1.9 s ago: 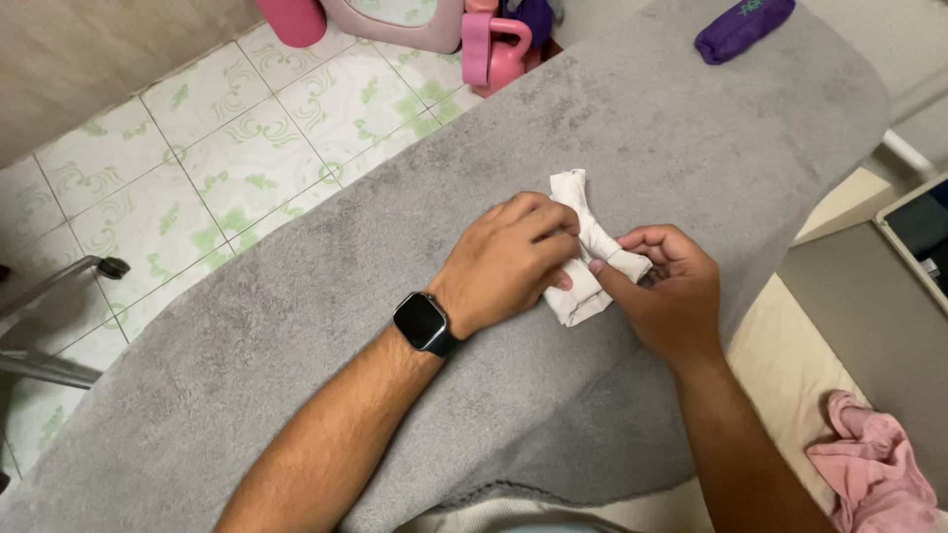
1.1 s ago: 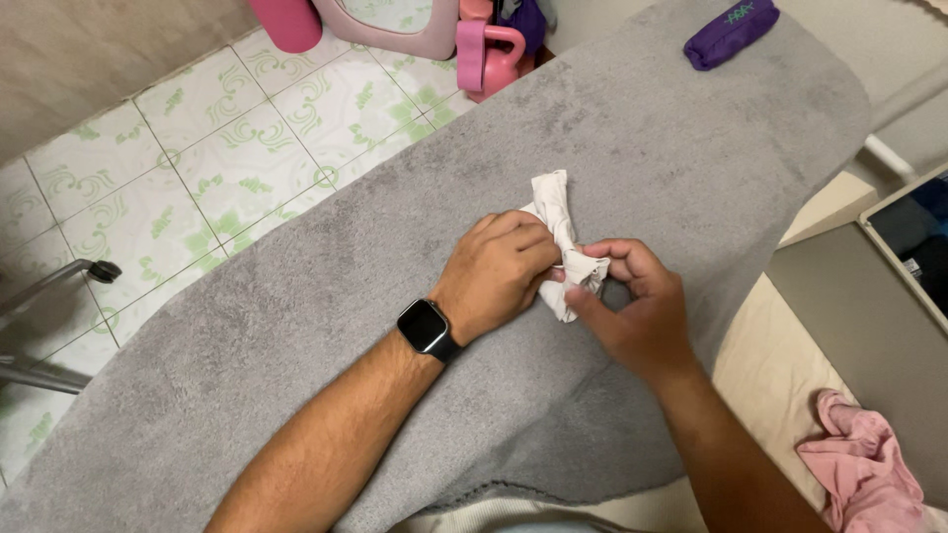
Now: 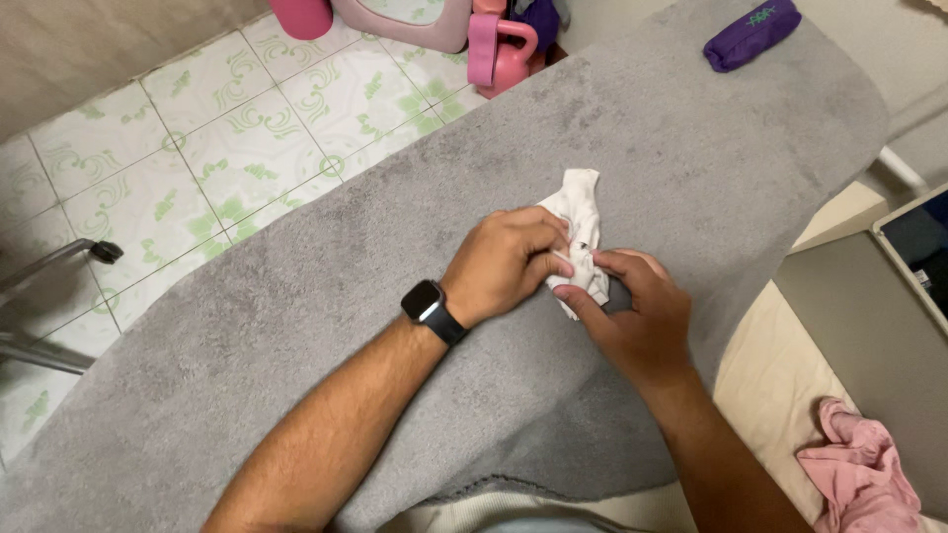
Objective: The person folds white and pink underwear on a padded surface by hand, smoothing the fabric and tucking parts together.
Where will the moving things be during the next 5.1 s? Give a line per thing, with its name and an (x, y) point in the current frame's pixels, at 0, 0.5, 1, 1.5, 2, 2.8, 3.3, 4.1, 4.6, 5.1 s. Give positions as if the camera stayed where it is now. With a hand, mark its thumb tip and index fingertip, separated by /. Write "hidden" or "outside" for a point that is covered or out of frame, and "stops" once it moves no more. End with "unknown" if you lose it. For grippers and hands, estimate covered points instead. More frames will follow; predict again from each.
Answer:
white underwear with red marking: (578, 246) (572, 247) (573, 250) (567, 233) (548, 215) (569, 242) (579, 230) (574, 228) (559, 233) (563, 244)
left hand: (571, 267)/(565, 254) (564, 266)/(558, 255) (555, 255)/(555, 241) (564, 262)/(558, 251) (546, 261)/(556, 263) (551, 239)/(546, 235) (549, 233)/(548, 232) (554, 247)/(548, 237) (547, 244)/(539, 235) (539, 238)/(535, 233)
right hand: (562, 291)/(599, 257) (559, 295)/(572, 280) (552, 287)/(575, 252) (588, 252)/(595, 248) (557, 229)/(570, 223) (587, 259)/(590, 250) (586, 264)/(601, 255) (572, 229)/(587, 226) (562, 250)/(562, 233) (536, 255)/(559, 245)

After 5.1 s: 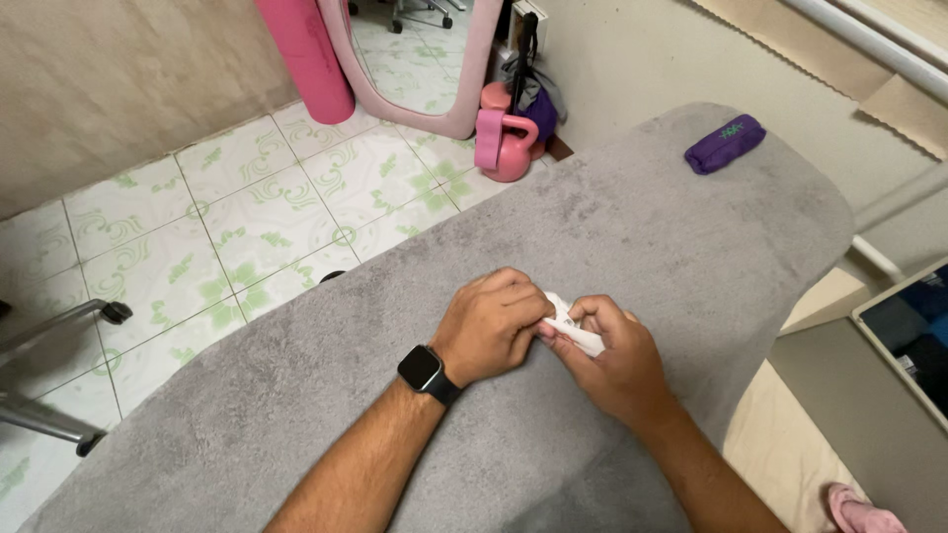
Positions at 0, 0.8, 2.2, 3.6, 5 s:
white underwear with red marking: (570, 326) (570, 323) (576, 303) (577, 294) (563, 270)
left hand: (548, 321)/(545, 315) (549, 325)/(549, 317) (532, 276)/(511, 245) (532, 267)/(526, 272) (522, 260)/(514, 264)
right hand: (545, 335)/(566, 326) (550, 342)/(547, 331) (653, 257)/(603, 264) (579, 321)/(556, 267) (578, 271)/(534, 247)

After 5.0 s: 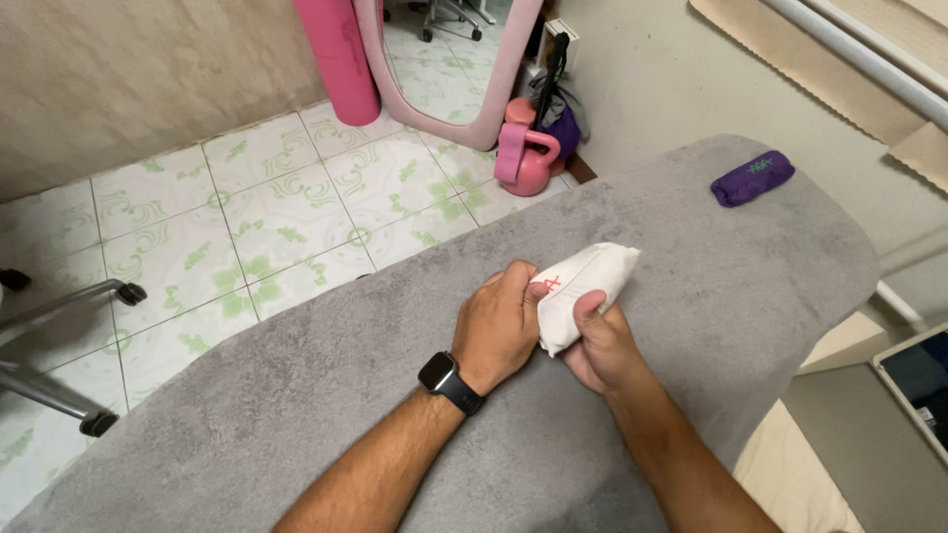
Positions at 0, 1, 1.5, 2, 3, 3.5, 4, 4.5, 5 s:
white underwear with red marking: (582, 292) (548, 323) (544, 302) (551, 299) (531, 314) (549, 329) (562, 299) stops
left hand: (543, 279)/(534, 282) (530, 310)/(524, 300) (548, 288)/(529, 277) (516, 272)/(514, 277) (540, 320)/(534, 280) (539, 344)/(525, 306) (550, 320)/(540, 281) (548, 312)/(544, 282) (547, 321)/(551, 273)
right hand: (598, 293)/(553, 266) (588, 280)/(573, 254) (578, 272)/(573, 284) (586, 270)/(578, 287) (503, 355)/(534, 274) (523, 364)/(547, 307) (557, 313)/(568, 286) (563, 329)/(555, 310) (578, 299)/(588, 267)

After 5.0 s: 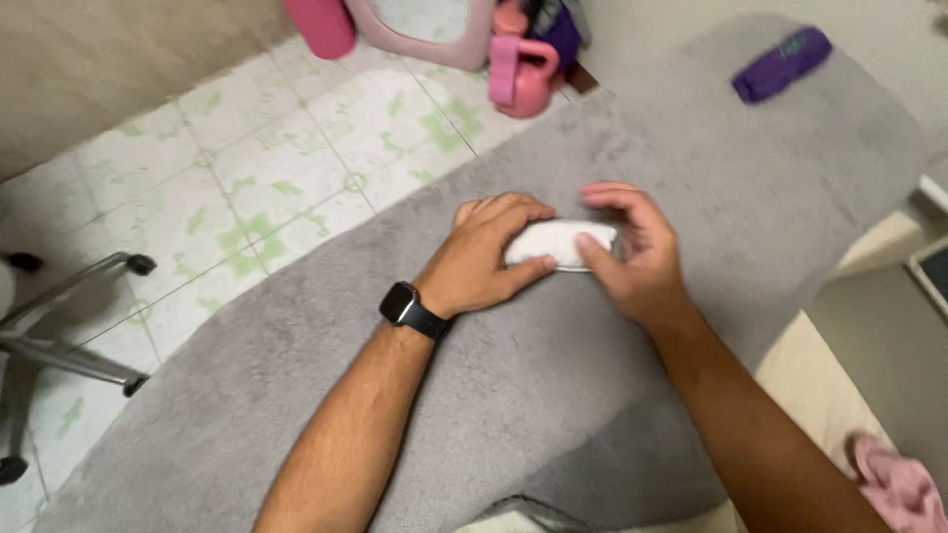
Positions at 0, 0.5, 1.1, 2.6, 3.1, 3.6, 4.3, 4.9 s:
white underwear with red marking: (560, 243) (552, 271) (542, 307) (542, 307) (542, 307) (542, 307) (542, 307) (517, 287)
left hand: (548, 262)/(548, 211) (374, 173)/(478, 137) (388, 196)/(503, 164) (543, 298)/(524, 259) (560, 311)/(529, 269) (553, 321)/(524, 282) (556, 312)/(522, 251) (523, 287)/(517, 244)
right hand: (579, 236)/(588, 200) (432, 246)/(454, 232) (447, 232)/(476, 225) (479, 280)/(470, 267) (471, 288)/(458, 265) (453, 305)/(442, 284) (445, 244)/(442, 223) (534, 278)/(538, 209)

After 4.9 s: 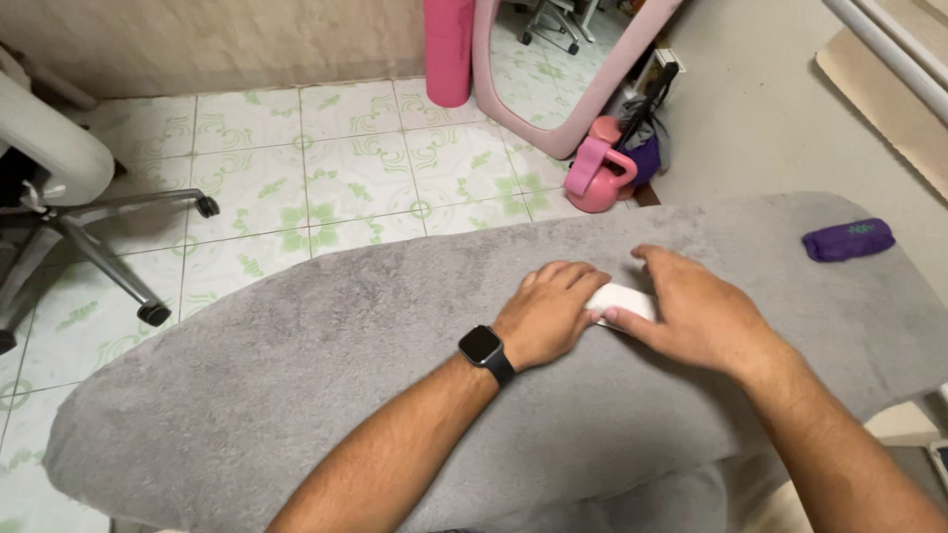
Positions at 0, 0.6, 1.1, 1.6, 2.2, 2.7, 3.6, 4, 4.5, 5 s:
white underwear with red marking: (615, 303) (624, 296) (628, 294) (631, 291) (637, 285) (632, 285) (641, 278) (641, 269) (630, 269) (606, 251)
left hand: (596, 318)/(602, 280) (588, 295)/(615, 267) (618, 313)/(615, 268) (610, 320)/(602, 273) (607, 299)/(613, 265) (586, 299)/(606, 268) (613, 295)/(622, 247) (596, 275)/(617, 240) (610, 291)/(610, 254) (608, 301)/(610, 285)
right hand: (615, 310)/(634, 255) (622, 319)/(622, 279) (609, 314)/(619, 283) (619, 311)/(619, 274) (627, 297)/(622, 263) (629, 304)/(623, 273) (631, 297)/(642, 265) (632, 288)/(645, 256) (625, 290)/(635, 257) (629, 194)/(606, 212)

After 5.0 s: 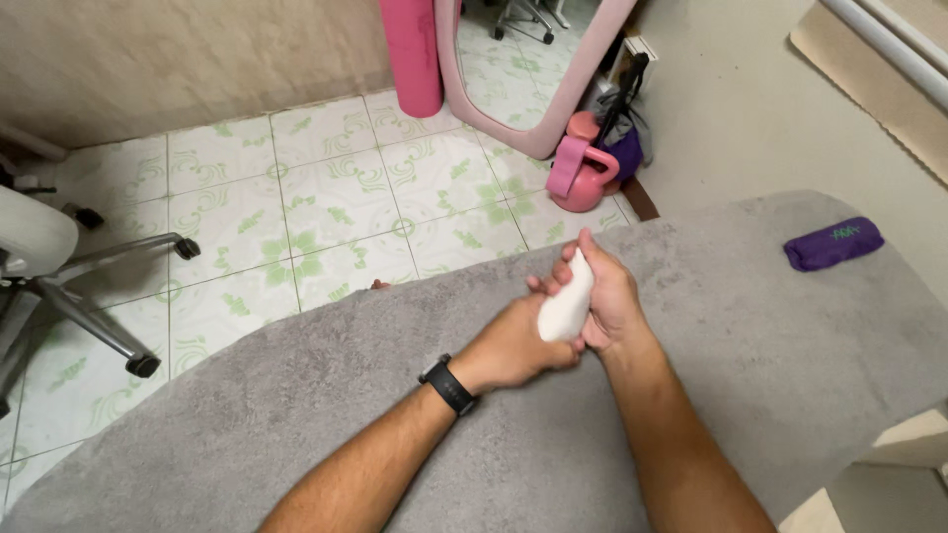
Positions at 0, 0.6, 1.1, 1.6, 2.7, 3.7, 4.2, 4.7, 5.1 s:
white underwear with red marking: (566, 302) (565, 353) outside outside (551, 347) (553, 381) (565, 385) (563, 383) (598, 351)
left hand: (576, 354)/(578, 334) (552, 375)/(537, 359) (499, 313)/(495, 307) (536, 359)/(545, 355) (550, 374)/(545, 316) (555, 414)/(543, 363) (564, 418)/(549, 368) (562, 414)/(549, 368) (612, 398)/(586, 350)
right hand: (588, 232)/(566, 253) (624, 233)/(606, 244) (516, 310)/(530, 309) (519, 296)/(539, 295) (607, 257)/(585, 263) (535, 313)/(565, 316) (551, 311)/(582, 320) (570, 297)/(596, 312) (648, 351)/(598, 300)

